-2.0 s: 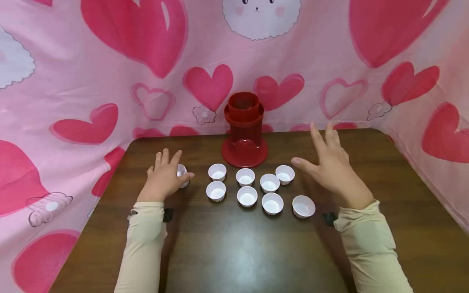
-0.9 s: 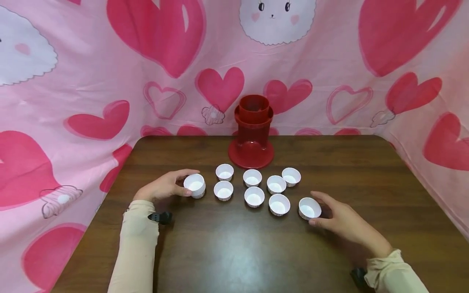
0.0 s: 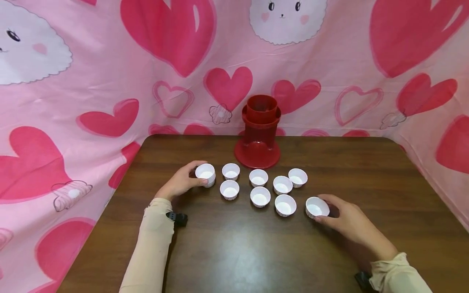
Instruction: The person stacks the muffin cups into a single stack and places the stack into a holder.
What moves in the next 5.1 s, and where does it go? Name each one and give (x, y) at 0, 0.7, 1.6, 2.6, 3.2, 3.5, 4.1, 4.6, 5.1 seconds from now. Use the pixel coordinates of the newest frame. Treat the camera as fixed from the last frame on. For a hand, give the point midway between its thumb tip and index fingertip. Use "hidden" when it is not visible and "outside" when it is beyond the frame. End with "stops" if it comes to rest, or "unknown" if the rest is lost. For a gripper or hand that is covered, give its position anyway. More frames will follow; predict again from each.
white paper muffin cup: (317, 208) (297, 179) (263, 168) (238, 161) (222, 168) (216, 169) (210, 170) (204, 170) (203, 174)
right hand: (318, 210) (298, 178) (264, 166) (239, 160) (223, 167) (217, 168) (211, 170) (205, 170) (204, 173)

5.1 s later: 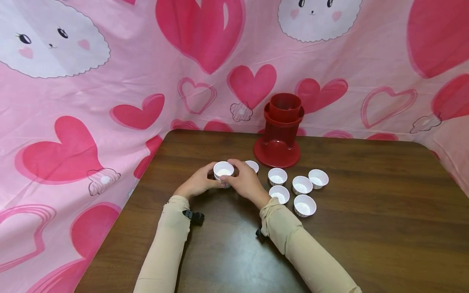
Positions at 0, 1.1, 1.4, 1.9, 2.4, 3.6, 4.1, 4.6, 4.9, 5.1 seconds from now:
white paper muffin cup: (318, 178) (318, 178) (318, 178) (318, 178) (318, 178) (320, 176) (324, 171) (315, 166) (305, 164) (297, 162)
right hand: (224, 170) (227, 168) (238, 162) (272, 156) (324, 159) (321, 178) (325, 171) (317, 165) (307, 164) (297, 162)

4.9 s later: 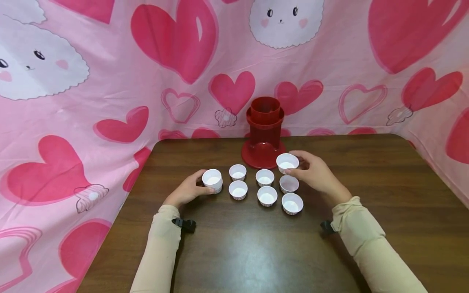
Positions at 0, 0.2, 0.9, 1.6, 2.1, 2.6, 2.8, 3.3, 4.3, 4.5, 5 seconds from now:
white paper muffin cup: (287, 163) (279, 162) (246, 163) (229, 166) (222, 171) (219, 170) (217, 170) (212, 171) (210, 176) stops
right hand: (289, 163) (279, 162) (246, 164) (228, 167) (222, 171) (218, 172) (216, 172) (212, 172) (211, 176) stops

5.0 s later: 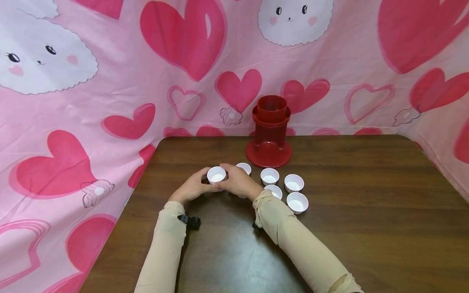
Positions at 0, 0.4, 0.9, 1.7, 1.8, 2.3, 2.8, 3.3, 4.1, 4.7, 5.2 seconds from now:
white paper muffin cup: (297, 203) (297, 203) (297, 203) (297, 203) (297, 203) (301, 203) (301, 204) (301, 204) (301, 198) (296, 192) (288, 187)
right hand: (217, 175) (221, 167) (248, 166) (302, 188) (304, 197) (302, 208) (301, 208) (299, 206) (298, 199) (292, 195) (283, 190)

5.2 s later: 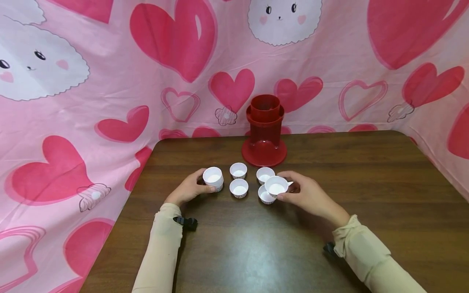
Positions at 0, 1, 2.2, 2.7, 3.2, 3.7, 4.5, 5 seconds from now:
white paper muffin cup: (276, 186) (251, 174) (221, 167) (216, 168) (211, 170) stops
right hand: (278, 188) (253, 175) (221, 168) (216, 169) (210, 170) (212, 173) (229, 166) (276, 163)

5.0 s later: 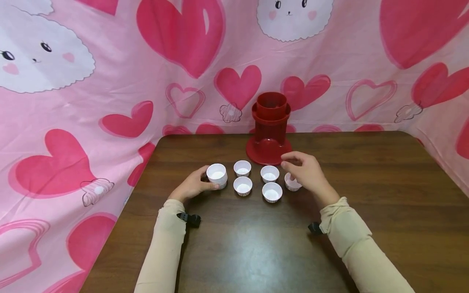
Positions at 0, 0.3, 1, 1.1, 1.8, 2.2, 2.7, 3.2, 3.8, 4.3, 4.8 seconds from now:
white paper muffin cup: (293, 182) (293, 182) (295, 181) (295, 181) (296, 177) (297, 174) (296, 172) (294, 168) (281, 163) (263, 161) (244, 160)
right hand: (283, 162) (299, 167) (295, 180) (294, 180) (295, 177) (297, 174) (297, 172) (293, 166) (279, 162) (262, 159) (243, 159)

